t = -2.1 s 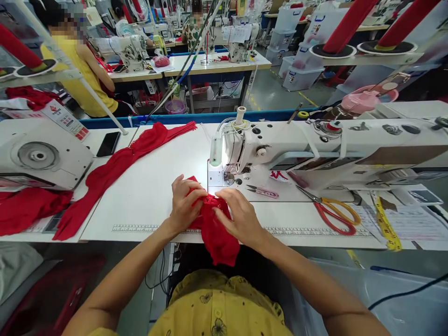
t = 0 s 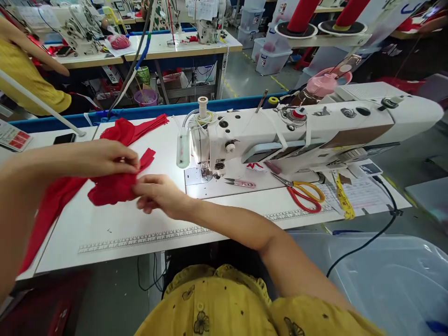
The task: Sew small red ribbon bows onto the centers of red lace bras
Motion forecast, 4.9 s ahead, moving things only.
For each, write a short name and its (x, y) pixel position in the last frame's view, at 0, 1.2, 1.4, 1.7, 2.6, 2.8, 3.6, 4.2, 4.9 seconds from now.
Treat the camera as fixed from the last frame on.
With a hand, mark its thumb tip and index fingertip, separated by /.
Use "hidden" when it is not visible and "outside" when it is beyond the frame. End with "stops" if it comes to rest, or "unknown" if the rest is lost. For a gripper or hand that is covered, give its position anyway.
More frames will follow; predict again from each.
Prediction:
red lace bra: (120, 183) (161, 199) (161, 199) (161, 189) (160, 182) (161, 183) (161, 183) (160, 182) (156, 180)
left hand: (150, 176)/(147, 180) (197, 200)/(203, 194) (198, 197)/(203, 192) (199, 191)/(203, 186) (198, 186)/(201, 184) (198, 185)/(202, 185) (197, 187)/(202, 182) (198, 186)/(202, 178) (197, 180)/(199, 177)
right hand: (133, 194)/(142, 194) (210, 191)/(204, 186) (212, 191)/(205, 188) (213, 188)/(205, 182) (212, 187)/(212, 188) (217, 180)/(219, 186) (213, 186)/(206, 184) (214, 189)/(205, 186) (215, 180)/(215, 185)

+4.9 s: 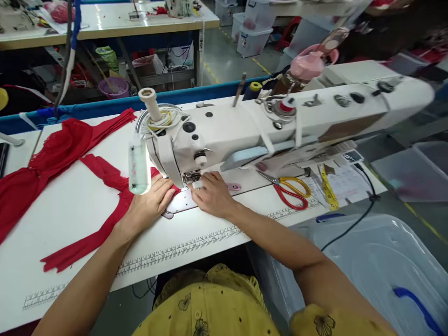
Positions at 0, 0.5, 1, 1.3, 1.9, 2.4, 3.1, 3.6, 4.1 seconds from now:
red lace bra: (125, 194) (122, 215) stops
small red ribbon bow with white tag: hidden (238, 165) (206, 213) outside outside outside outside outside outside
left hand: (173, 191)/(176, 184) (155, 244)/(159, 226) (141, 303)/(153, 283) outside/(56, 311) outside outside outside outside outside
right hand: (195, 187)/(196, 192) (252, 168)/(242, 165) (211, 228)/(198, 230) outside outside outside outside outside outside

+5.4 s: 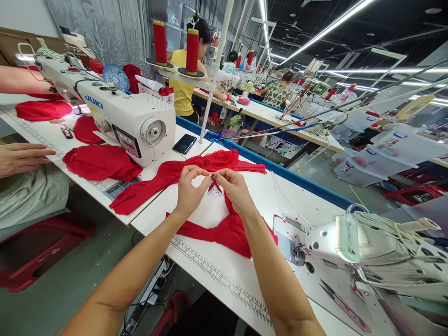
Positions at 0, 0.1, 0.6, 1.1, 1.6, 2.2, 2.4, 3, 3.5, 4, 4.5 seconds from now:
small red ribbon bow with white tag: (214, 183) (214, 183) (210, 183) (208, 187) (211, 184) (209, 185) (210, 185) (208, 183) (210, 184) (207, 183) (251, 279)
left hand: (209, 177)/(209, 175) (209, 177)/(210, 176) (209, 177)/(207, 179) (210, 179)/(209, 178) (207, 175)/(209, 178) (208, 179)/(208, 179) (205, 177)/(207, 179) (208, 178)/(208, 179) (208, 181)/(206, 181) (206, 181)/(205, 181) (202, 171)/(201, 170)
right hand: (214, 174)/(213, 177) (214, 174)/(213, 177) (210, 176)/(211, 178) (208, 177)/(208, 178) (211, 176)/(209, 176) (210, 179)/(209, 175) (211, 179)/(211, 173) (212, 178)/(212, 171) (209, 178)/(211, 172) (207, 179)/(210, 172) (252, 260)/(246, 249)

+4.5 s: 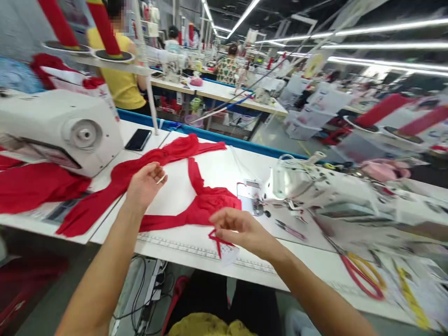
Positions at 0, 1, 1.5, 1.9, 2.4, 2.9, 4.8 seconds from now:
red lace bra: (209, 204) (212, 197) (212, 198) (193, 188) (194, 192) (195, 194) (191, 194)
small red ribbon bow with white tag: (221, 244) (300, 244) stops
left hand: (156, 164)/(156, 163) (214, 195)/(213, 199) (195, 185)/(199, 165) (186, 175)/(185, 180) (185, 176)/(185, 179) (186, 178)/(185, 181) (183, 191)/(186, 186)
right hand: (213, 229)/(210, 221) (228, 204)/(223, 212) (207, 181)/(206, 176) (194, 179)/(188, 161) (187, 177)/(188, 175) (189, 180)/(188, 180) (185, 184)/(190, 187)

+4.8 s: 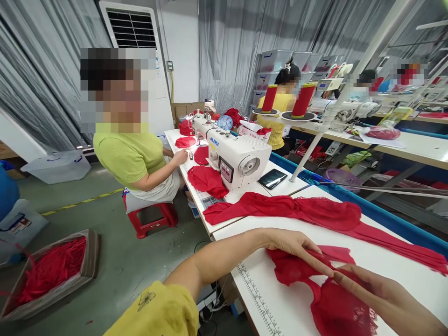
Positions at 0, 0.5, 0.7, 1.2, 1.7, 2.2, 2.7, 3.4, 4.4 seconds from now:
red lace bra: (326, 287) (327, 289) (329, 290) (338, 305) (354, 304) (359, 314) (359, 315) (352, 316) outside
left hand: (327, 279)/(326, 272) (332, 290)/(330, 278) (340, 286)/(333, 280) (348, 294)/(330, 285) (355, 288)/(342, 280) (351, 283)/(340, 281) (350, 285)/(337, 280) (354, 290)/(340, 282) outside

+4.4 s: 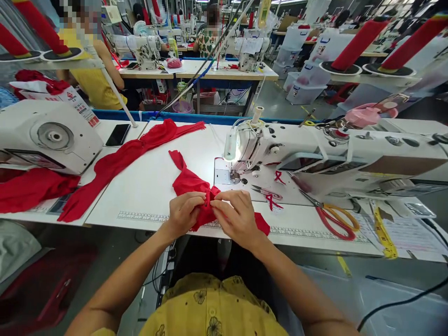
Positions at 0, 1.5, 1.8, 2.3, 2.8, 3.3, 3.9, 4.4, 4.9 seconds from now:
red lace bra: (203, 199) (209, 192) (208, 191) (208, 190) (207, 197) (204, 200) (203, 192) stops
pink thread snips: (267, 193) (267, 193) (267, 193) (267, 193) (265, 189) (270, 185) (220, 208) stops
left hand: (198, 201)/(204, 204) (206, 187)/(205, 189) (217, 195)/(216, 202) (214, 194)/(210, 199) (203, 191)/(198, 196) (203, 194)/(198, 199) (206, 199)/(202, 201) (206, 200)/(203, 203) (208, 203)/(205, 206)
right hand: (216, 206)/(210, 204) (217, 184)/(216, 183) (224, 200)/(218, 197) (232, 202)/(224, 193) (268, 189)/(264, 187) (272, 190)/(267, 184) (214, 207)/(218, 213) stops

